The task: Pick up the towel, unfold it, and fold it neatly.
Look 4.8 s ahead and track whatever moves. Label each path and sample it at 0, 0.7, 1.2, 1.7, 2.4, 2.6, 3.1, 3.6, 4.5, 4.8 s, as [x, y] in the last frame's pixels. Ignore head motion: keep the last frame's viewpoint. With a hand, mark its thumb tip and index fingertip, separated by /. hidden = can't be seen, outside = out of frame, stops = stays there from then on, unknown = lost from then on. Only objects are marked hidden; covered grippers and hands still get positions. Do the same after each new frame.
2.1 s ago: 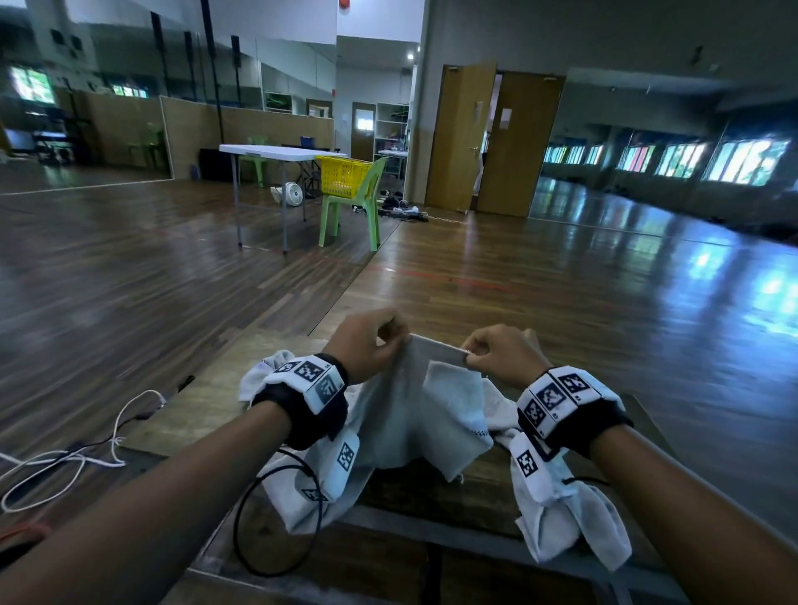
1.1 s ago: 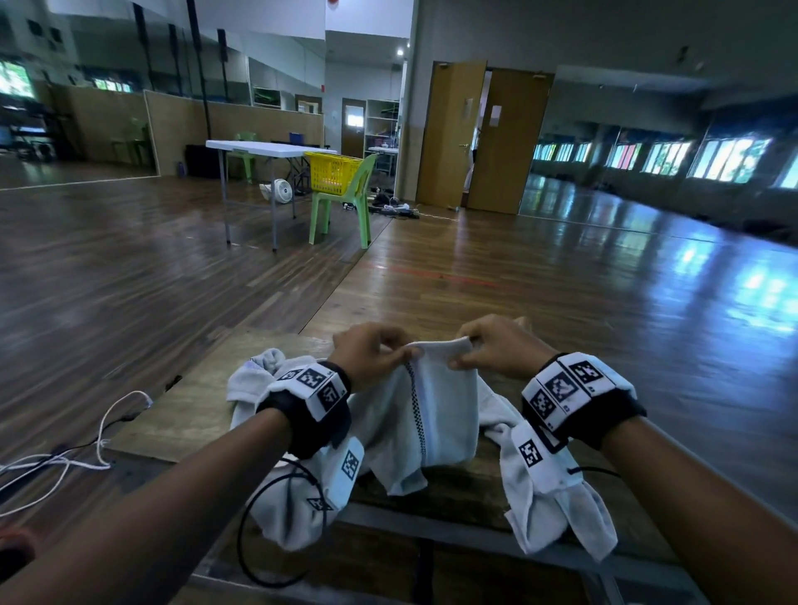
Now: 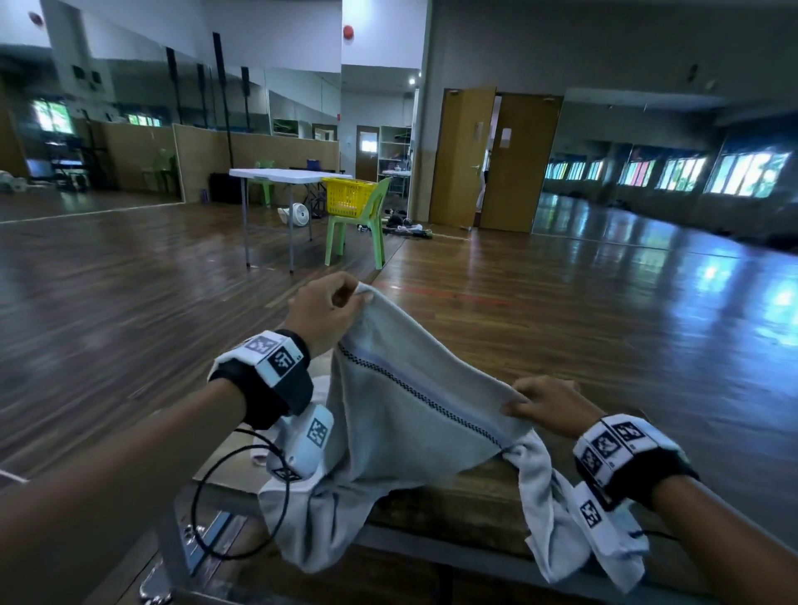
white towel with checkered stripe: [393, 418] [433, 290] [453, 291] [464, 221] [442, 340] [428, 437] [424, 501] [421, 505] [420, 499] [419, 492]
left hand: [368, 293]/[365, 302] [256, 12]/[256, 9] [312, 108]/[315, 108] outside [325, 189]/[328, 185] [331, 332]/[329, 331] [344, 441]/[345, 439] [358, 414]/[362, 415] [361, 409]/[364, 409] [355, 404]/[356, 399]
right hand: [505, 408]/[513, 416] [669, 64]/[672, 60] [617, 147]/[622, 149] [660, 44]/[673, 37] [581, 216]/[589, 216] [549, 359]/[547, 357] [511, 465]/[511, 462] [488, 438]/[486, 440] [492, 438]/[490, 438] [495, 434]/[496, 438]

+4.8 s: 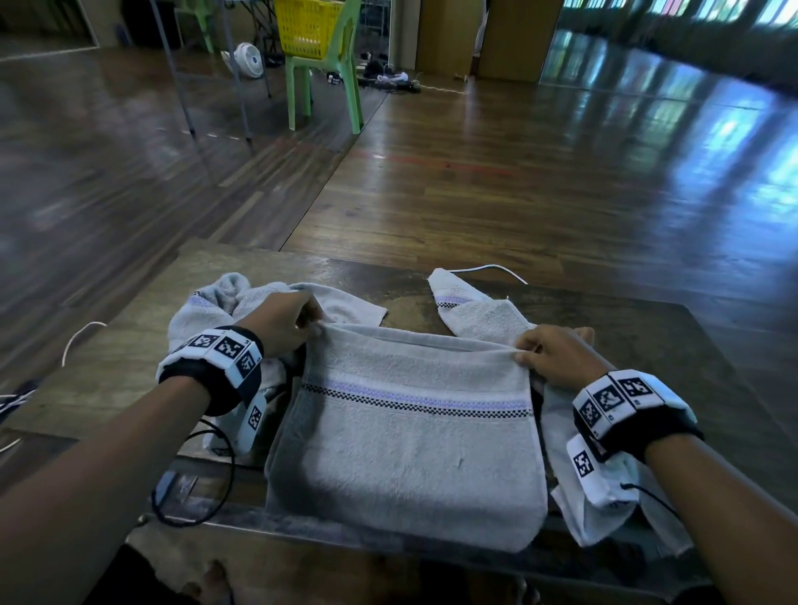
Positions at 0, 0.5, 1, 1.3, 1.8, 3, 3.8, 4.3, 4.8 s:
white towel with checkered stripe: [411, 434] [420, 447] [472, 467] [481, 497] [449, 347] [420, 434] [420, 425] stops
left hand: [319, 325]/[319, 317] [273, 322]/[271, 326] [206, 292]/[183, 277] [137, 337]/[182, 269] [221, 131]/[226, 132] [297, 382]/[303, 374] [319, 368]/[324, 361] [323, 366]/[320, 369] [305, 366]/[317, 358]
right hand: [512, 354]/[514, 361] [585, 366]/[577, 367] [765, 341]/[761, 337] outside [719, 210]/[727, 200] [530, 397]/[535, 399] [519, 375]/[509, 375] [518, 379]/[506, 376] [536, 378]/[526, 372]

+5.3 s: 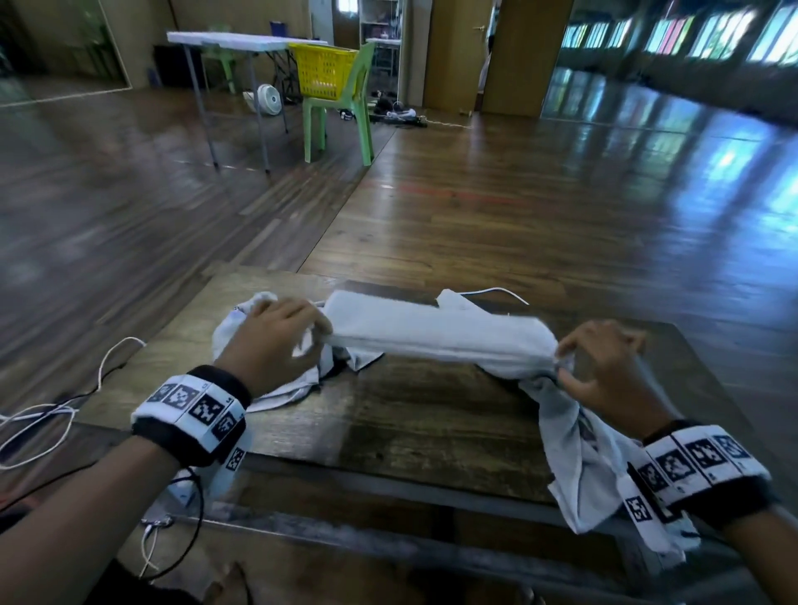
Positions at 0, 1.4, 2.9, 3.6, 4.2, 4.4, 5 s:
white towel with checkered stripe: [436, 334] [431, 401] [383, 404] [419, 405] [419, 411] [420, 412] [424, 422]
left hand: [320, 340]/[326, 337] [353, 430]/[347, 431] [316, 383]/[302, 376] [437, 459]/[440, 433] [446, 473]/[454, 455] [453, 467]/[454, 453] [401, 404]/[398, 390]
right hand: [561, 370]/[556, 362] [509, 438]/[502, 433] [372, 322]/[368, 319] [463, 366]/[468, 362] [466, 390]/[470, 385] [469, 389]/[478, 383] [459, 444]/[450, 439]

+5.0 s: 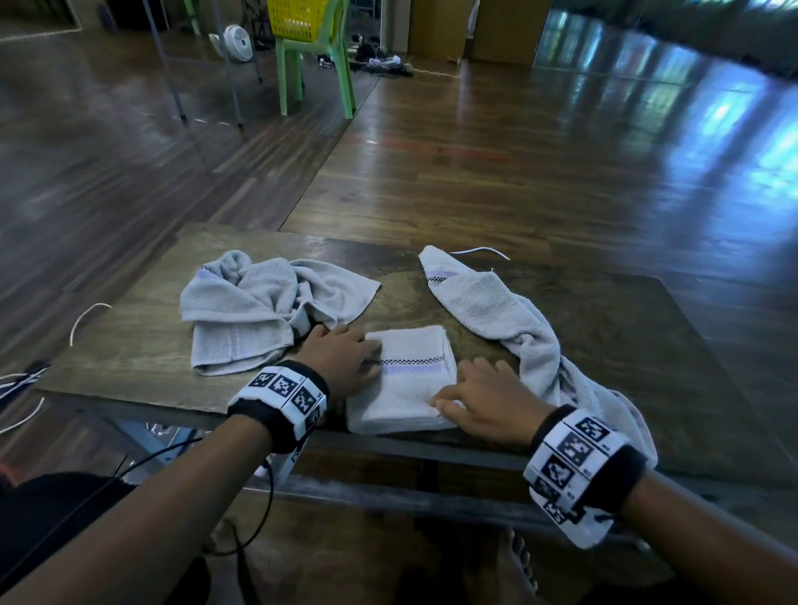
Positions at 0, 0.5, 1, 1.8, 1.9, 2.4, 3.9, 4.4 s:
white towel with checkered stripe: [404, 379] [427, 406] [426, 407] [428, 409] [428, 409] [427, 411] [429, 403] [429, 403]
left hand: [380, 362]/[378, 348] [390, 361]/[391, 350] [386, 356]/[384, 354] [388, 355]/[381, 354] [386, 356]/[382, 354] [396, 358]/[400, 357] [416, 392]/[405, 356] [404, 373]/[388, 342]
right hand: [439, 399]/[430, 394] [464, 362]/[458, 343] [469, 362]/[466, 351] [470, 356]/[463, 349] [470, 358]/[463, 350] [461, 364]/[465, 355] [444, 383]/[451, 354] [449, 383]/[455, 351]

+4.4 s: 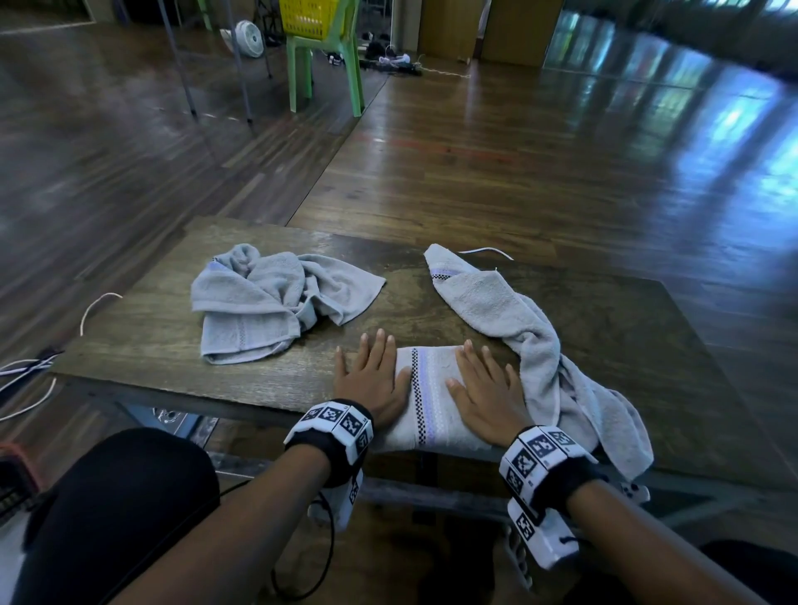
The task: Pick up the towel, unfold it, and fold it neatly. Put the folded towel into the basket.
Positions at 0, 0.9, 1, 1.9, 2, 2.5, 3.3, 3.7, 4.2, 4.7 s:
white towel with checkered stripe: [430, 397] [429, 397] [428, 396] [367, 352] [331, 342] outside outside outside outside outside
left hand: [407, 367]/[392, 337] [386, 381]/[366, 399] [386, 379]/[368, 397] [289, 339]/[293, 331] [237, 330]/[237, 327] outside outside outside outside outside
right hand: [450, 378]/[457, 347] [464, 387]/[487, 411] [463, 386]/[489, 400] [432, 341]/[429, 332] [407, 331]/[405, 314] outside outside outside/[0, 557] [10, 535]/[10, 542] outside

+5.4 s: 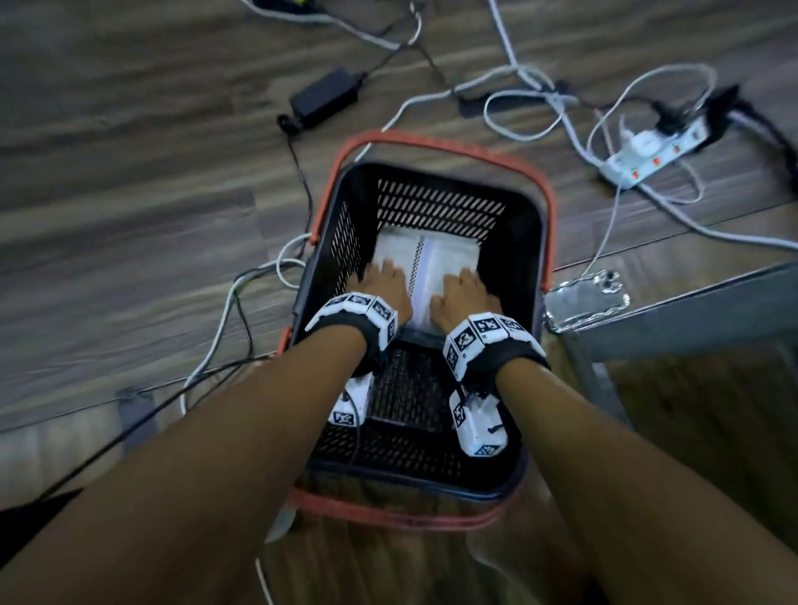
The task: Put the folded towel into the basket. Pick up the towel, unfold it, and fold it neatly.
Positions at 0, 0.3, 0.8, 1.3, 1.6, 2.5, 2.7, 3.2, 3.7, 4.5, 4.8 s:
left hand: [399, 292]/[393, 272] [430, 271]/[401, 268] unknown
right hand: [439, 295]/[449, 287] [484, 302]/[528, 330] unknown

